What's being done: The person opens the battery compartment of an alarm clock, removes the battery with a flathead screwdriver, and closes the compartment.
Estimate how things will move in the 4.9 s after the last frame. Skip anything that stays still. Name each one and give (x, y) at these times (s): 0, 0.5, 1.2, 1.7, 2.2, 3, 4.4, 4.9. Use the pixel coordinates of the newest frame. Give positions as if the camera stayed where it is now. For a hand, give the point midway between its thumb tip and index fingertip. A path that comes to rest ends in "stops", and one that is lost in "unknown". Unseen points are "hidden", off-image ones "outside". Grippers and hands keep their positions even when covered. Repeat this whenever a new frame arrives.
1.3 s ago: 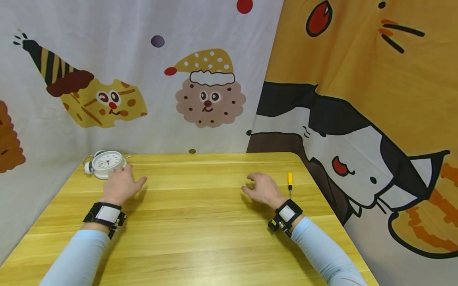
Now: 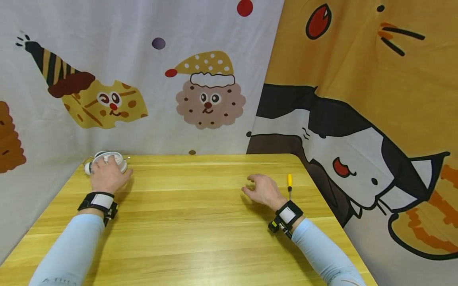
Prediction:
white twin-bell alarm clock: (108, 164) (108, 164) (108, 164) (108, 165) (108, 164) (108, 165) (132, 163) (144, 163)
left hand: (120, 166) (114, 164) (112, 161) (110, 160) (110, 162) (111, 166) (135, 164) (148, 164)
right hand: (247, 185) (247, 184) (246, 186) (245, 186) (246, 186) (244, 186) (235, 190) (234, 191)

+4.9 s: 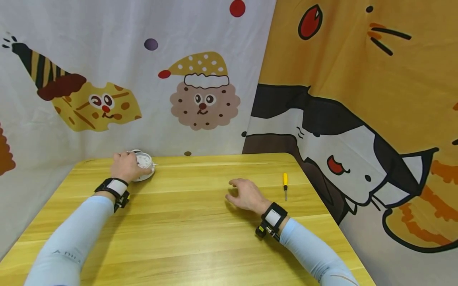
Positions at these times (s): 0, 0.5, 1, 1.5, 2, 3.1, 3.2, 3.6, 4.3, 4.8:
white twin-bell alarm clock: (139, 165) (158, 164) (174, 168) (185, 177) (198, 186) (208, 195) stops
left hand: (142, 166) (163, 164) (178, 167) (192, 177) (204, 186) (214, 196) (214, 196) (214, 197) (203, 203) (203, 199)
right hand: (229, 191) (227, 191) (225, 190) (223, 191) (218, 194) (215, 198) stops

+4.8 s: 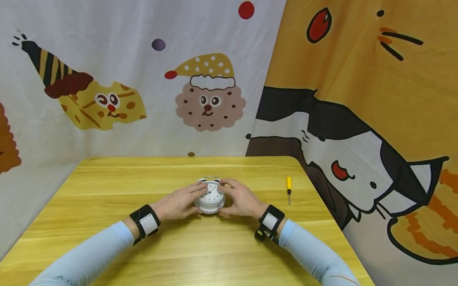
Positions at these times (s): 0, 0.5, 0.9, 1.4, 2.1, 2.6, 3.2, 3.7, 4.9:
small black battery cover: hidden hidden hidden hidden hidden hidden hidden (211, 192) (211, 180)
left hand: (207, 201) (208, 199) (208, 200) (205, 198) (206, 197) (207, 193) (208, 190) (209, 187) (207, 184)
right hand: (219, 201) (217, 200) (218, 199) (218, 199) (219, 199) (221, 196) (221, 193) (221, 190) (222, 183)

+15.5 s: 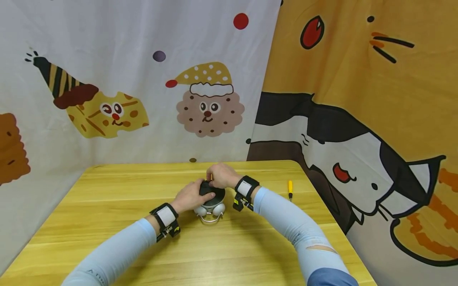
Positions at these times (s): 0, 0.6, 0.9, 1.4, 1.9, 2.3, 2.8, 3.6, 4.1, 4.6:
small black battery cover: (209, 184) (209, 184) (208, 183) (212, 180) (222, 178) (231, 180) (236, 183) (241, 186) stops
right hand: (210, 184) (210, 184) (212, 182) (217, 180) (224, 178) (233, 179) (239, 183) (244, 185) (247, 186) (248, 187)

